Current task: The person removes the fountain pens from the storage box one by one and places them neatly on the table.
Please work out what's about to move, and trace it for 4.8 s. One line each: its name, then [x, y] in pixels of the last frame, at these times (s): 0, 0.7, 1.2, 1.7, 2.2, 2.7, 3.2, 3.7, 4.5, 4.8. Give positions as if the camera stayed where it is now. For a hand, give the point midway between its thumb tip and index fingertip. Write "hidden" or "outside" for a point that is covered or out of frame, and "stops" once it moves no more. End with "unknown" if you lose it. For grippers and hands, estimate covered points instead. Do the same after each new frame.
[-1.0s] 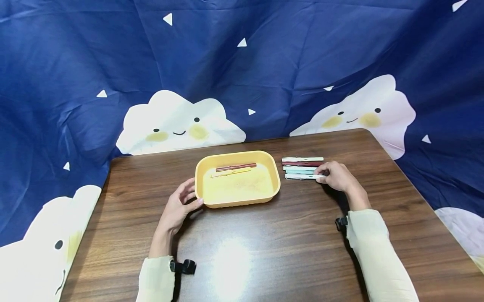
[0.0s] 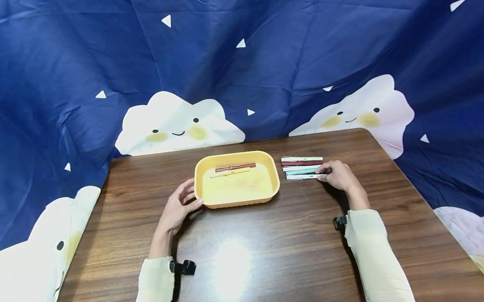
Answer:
right hand: [322, 175] [318, 168] [310, 159] [299, 153] [287, 151] [276, 153] [266, 157] [258, 160] [245, 167] [244, 169]

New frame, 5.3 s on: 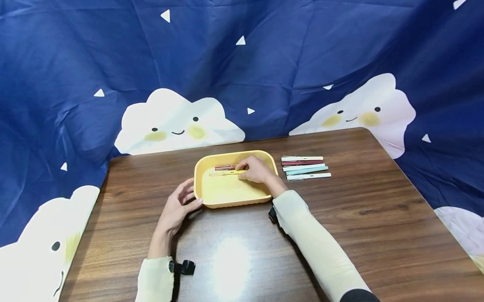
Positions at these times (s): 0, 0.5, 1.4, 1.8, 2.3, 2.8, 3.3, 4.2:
yellow fountain pen: [229, 173] [232, 175] [232, 175] [232, 173] [235, 170] [240, 166] [246, 164] [263, 160]
right hand: [243, 173] [245, 177] [246, 176] [246, 174] [250, 171] [256, 167] [263, 166] [278, 163]

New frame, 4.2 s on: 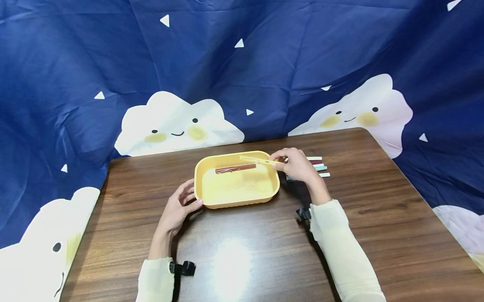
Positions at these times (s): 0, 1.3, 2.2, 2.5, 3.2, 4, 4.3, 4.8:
yellow fountain pen: [262, 161] [290, 166] [302, 173] [305, 176] [307, 178] stops
right hand: [277, 164] [306, 170] [318, 177] [321, 180] [323, 182] [322, 181] stops

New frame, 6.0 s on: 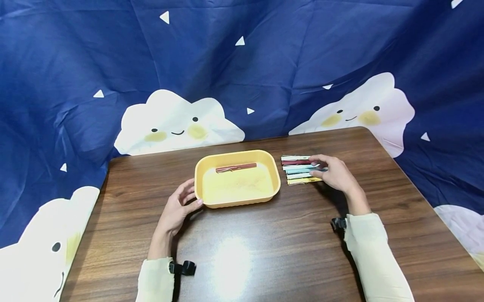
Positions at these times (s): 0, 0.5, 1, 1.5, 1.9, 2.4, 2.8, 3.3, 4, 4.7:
right hand: [315, 166] [307, 159] [300, 159] [293, 158] [285, 157] [273, 160] [264, 160] [254, 160] [248, 162] [245, 167]

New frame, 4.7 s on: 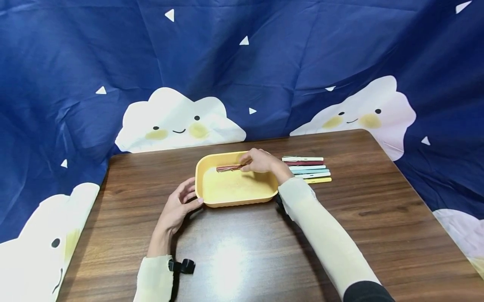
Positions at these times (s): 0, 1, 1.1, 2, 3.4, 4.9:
red fountain pen: [236, 168] [235, 172] [235, 172] [235, 171] [237, 167] [268, 158]
right hand: [246, 167] [248, 176] [247, 176] [247, 175] [251, 170] [280, 162]

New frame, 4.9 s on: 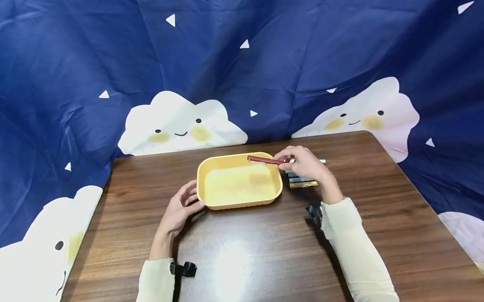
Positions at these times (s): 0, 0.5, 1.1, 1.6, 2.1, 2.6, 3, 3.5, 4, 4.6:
red fountain pen: [269, 160] [283, 157] [293, 153] [300, 153] [304, 151] [304, 153] [303, 155] stops
right hand: [282, 164] [296, 161] [306, 156] [313, 155] [316, 155] [315, 156] [313, 156] stops

